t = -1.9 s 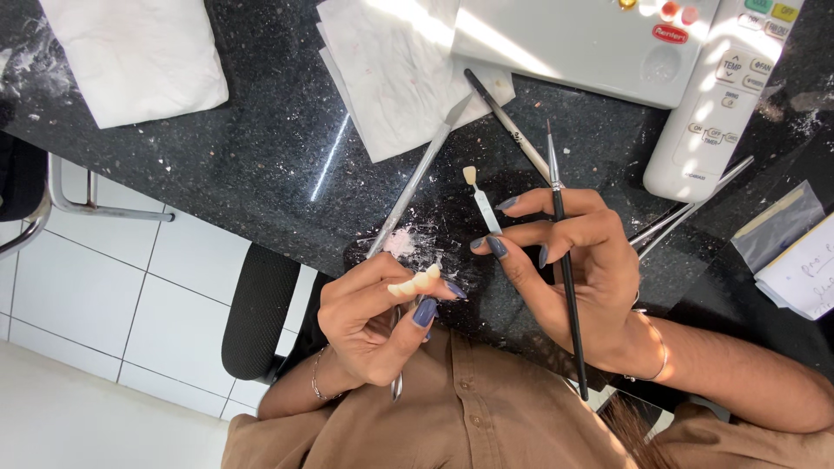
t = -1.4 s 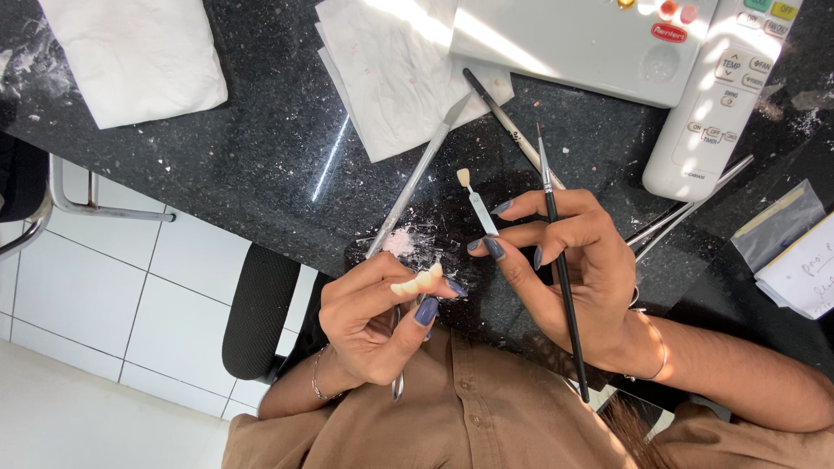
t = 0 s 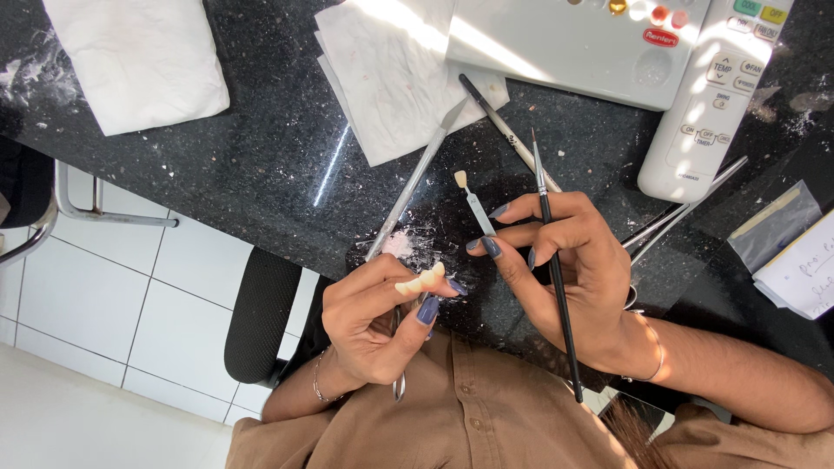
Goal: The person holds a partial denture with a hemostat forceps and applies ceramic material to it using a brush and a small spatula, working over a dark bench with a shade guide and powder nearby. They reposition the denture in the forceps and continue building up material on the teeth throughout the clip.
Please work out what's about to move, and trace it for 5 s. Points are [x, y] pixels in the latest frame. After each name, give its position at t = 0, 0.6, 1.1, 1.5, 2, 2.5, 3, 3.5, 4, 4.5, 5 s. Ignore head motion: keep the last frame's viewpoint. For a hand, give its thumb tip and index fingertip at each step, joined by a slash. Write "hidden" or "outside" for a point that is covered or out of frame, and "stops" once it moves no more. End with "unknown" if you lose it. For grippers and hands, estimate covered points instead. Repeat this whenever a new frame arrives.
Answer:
partial denture with pink gums: [421, 280] [424, 278] [424, 274] [422, 273] [422, 267] [423, 263] [420, 260] stops
black-handled fine brush: [555, 264] [553, 265] [550, 265] [548, 266] [546, 269] [545, 270] [544, 270] [542, 271] stops
left hand: [424, 305]/[439, 267] [426, 304]/[440, 266] [425, 303]/[437, 264] [425, 300]/[437, 260] [426, 299]/[435, 255] [427, 293]/[436, 253] [427, 287]/[436, 247] [427, 287]/[436, 250] [427, 284]/[436, 246] stops
right hand: [503, 250]/[539, 247] [503, 245]/[537, 246] [501, 245]/[534, 248] [496, 245]/[525, 248] [493, 249]/[522, 250] [493, 248]/[523, 255] stops

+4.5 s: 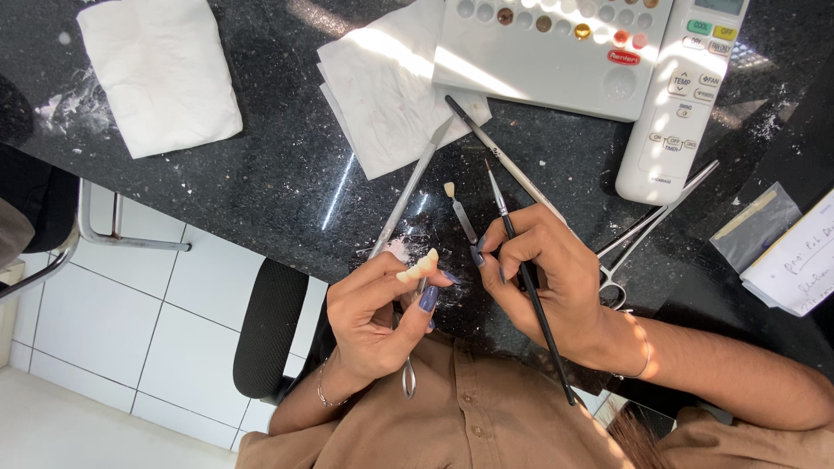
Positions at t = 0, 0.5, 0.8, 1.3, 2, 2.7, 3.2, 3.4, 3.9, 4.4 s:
partial denture with pink gums: [420, 267] [418, 266] [418, 266] [417, 266] [640, 163] [617, 43] [605, 47] [607, 48] [597, 48] [575, 1]
steel hemostat forceps: [405, 323] [405, 323] [405, 323] [404, 324] [545, 243] [555, 159] [545, 162] [545, 162] [555, 163] [544, 135]
black-handled fine brush: [526, 279] [526, 280] [524, 279] [535, 279] [619, 278] [616, 234] [608, 234] [607, 234] [615, 233] [614, 231]
left hand: [428, 289]/[435, 257] [426, 289]/[433, 256] [425, 289]/[432, 256] [423, 291]/[431, 254] [596, 225]/[602, 197] [585, 127]/[603, 120] [575, 128]/[596, 118] [576, 129]/[597, 117] [574, 130]/[596, 110] [563, 97]/[580, 79]
right hand: [482, 259]/[511, 266] [481, 261]/[510, 266] [480, 262]/[509, 267] [486, 261]/[514, 263] [623, 277]/[618, 226] [597, 228]/[617, 166] [560, 217]/[609, 167] [557, 216]/[608, 169] [563, 223]/[614, 190] [561, 227]/[608, 195]

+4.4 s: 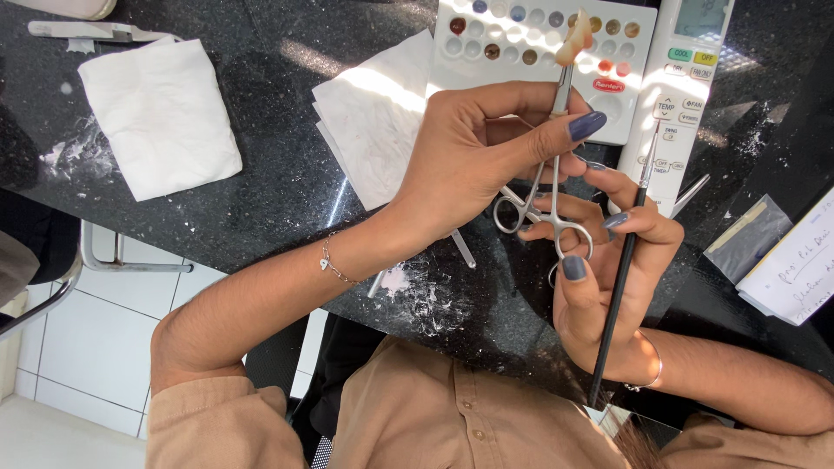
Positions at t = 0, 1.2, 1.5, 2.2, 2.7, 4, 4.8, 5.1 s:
partial denture with pink gums: [575, 39] [655, 57] [701, 125] [694, 88] [690, 78] [686, 81] [680, 104] [677, 109]
steel hemostat forceps: [550, 167] [565, 169] [578, 202] [564, 188] [561, 184] [564, 186] [574, 178] [575, 176]
left hand: [567, 132]/[583, 111] [575, 143]/[608, 135] [592, 193]/[613, 176] [582, 172]/[602, 149] [578, 165]/[596, 138] [581, 168]/[596, 150] [588, 174]/[599, 153] [587, 171]/[606, 156]
right hand: [571, 257]/[617, 225] [565, 232]/[597, 225] [574, 240]/[617, 234] [562, 246]/[608, 234] [558, 249]/[609, 233] [554, 248]/[607, 229] stops

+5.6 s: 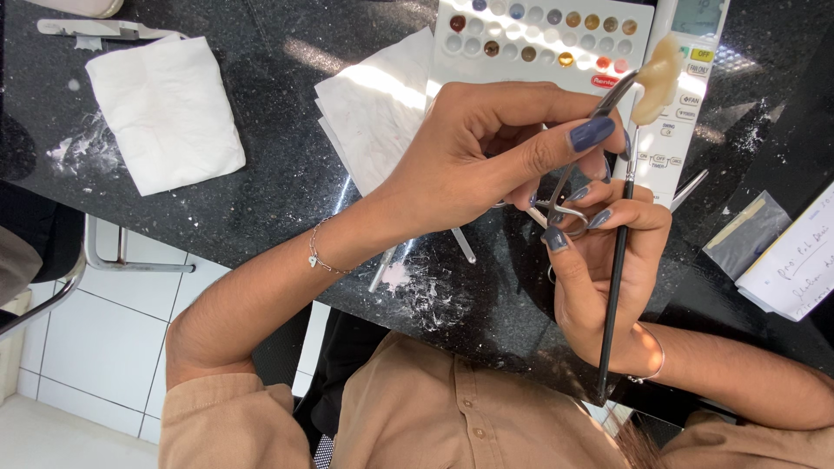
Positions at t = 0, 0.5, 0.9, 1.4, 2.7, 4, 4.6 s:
partial denture with pink gums: [658, 78] [653, 78] [651, 78] [641, 72] [613, 61] [617, 69] [611, 74]
steel hemostat forceps: [576, 159] [573, 159] [570, 159] [567, 159] [551, 159] [545, 166] [547, 167]
left hand: [579, 141]/[606, 127] [574, 142]/[605, 127] [573, 144]/[602, 129] [572, 132]/[599, 137] [565, 118]/[582, 150] [568, 125]/[584, 151] [568, 143]/[583, 137]

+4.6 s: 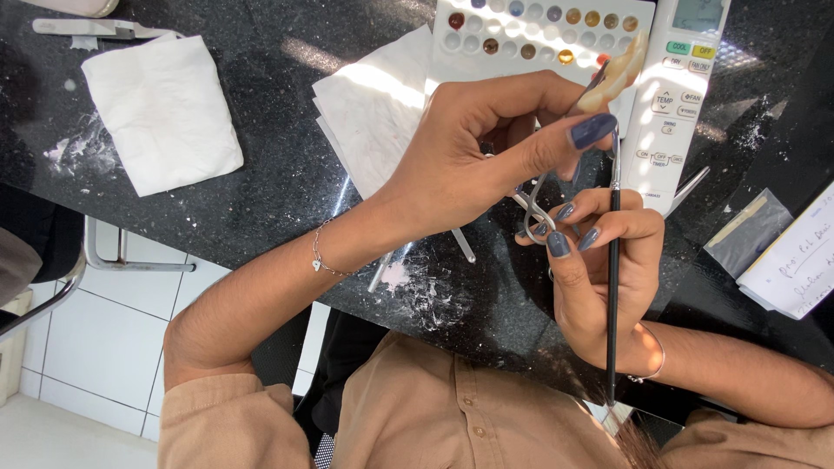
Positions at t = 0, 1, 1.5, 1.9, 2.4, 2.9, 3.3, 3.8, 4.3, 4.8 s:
partial denture with pink gums: [615, 73] [583, 86] [597, 107] [598, 101] [585, 76] [579, 77] [577, 77] [548, 60] [628, 54] [626, 29]
steel hemostat forceps: [550, 167] [524, 193] [526, 200] [534, 200] [545, 188] [546, 188] [547, 189] [566, 172] [607, 166] [577, 164]
black-handled fine brush: [614, 263] [610, 262] [609, 262] [615, 269] [619, 283] [611, 281] [606, 285] [623, 295] [638, 301] [653, 330]
left hand: [572, 142]/[586, 137] [558, 156]/[587, 129] [568, 168]/[595, 145] [580, 160]/[606, 144] [582, 137]/[578, 169] [588, 132]/[574, 179] [587, 133]/[579, 174] [573, 136]/[568, 85] [572, 183]/[602, 156] [589, 172]/[616, 137]
right hand: [556, 240]/[593, 233] [550, 246]/[589, 240] [548, 247]/[587, 238] [563, 259]/[597, 247] [556, 286]/[601, 270] [529, 291]/[595, 273] [522, 292]/[590, 276] [562, 278]/[609, 285] [596, 305]/[621, 299] [572, 311]/[633, 327]

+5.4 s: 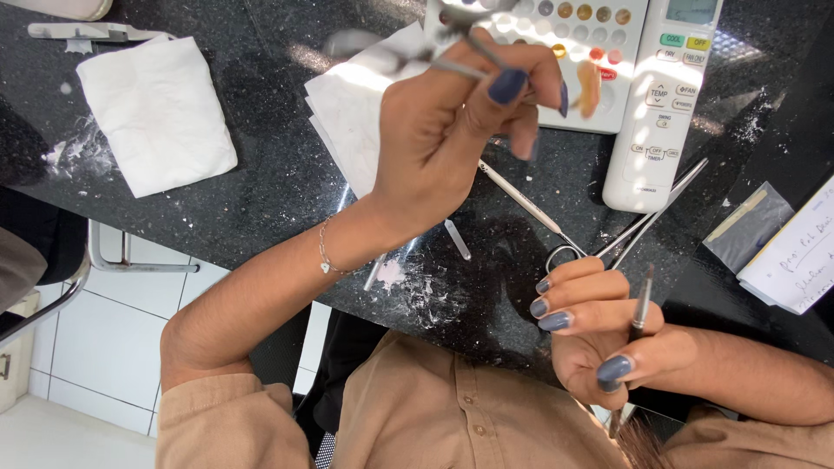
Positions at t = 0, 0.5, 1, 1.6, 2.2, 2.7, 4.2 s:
partial denture with pink gums: [588, 89] [508, 193] [507, 228] [503, 216] [499, 211] [485, 211] [418, 174]
steel hemostat forceps: [463, 59] [486, 77] [509, 105] [503, 101] [501, 98] [496, 99] [410, 64]
black-handled fine brush: [632, 349] [603, 341] [620, 299] [617, 295] [617, 317] [618, 308] [500, 272]
left hand: [509, 97]/[555, 91] [462, 0]/[467, 127] [487, 60]/[481, 165] [492, 44]/[477, 155] [499, 31]/[476, 153] [506, 21]/[466, 150] outside/[383, 107]
right hand: [614, 388]/[625, 348] [614, 367]/[567, 332] [608, 325]/[589, 296] [602, 296]/[599, 280] [612, 327]/[584, 275] [605, 314]/[590, 283] [465, 256]/[477, 239]

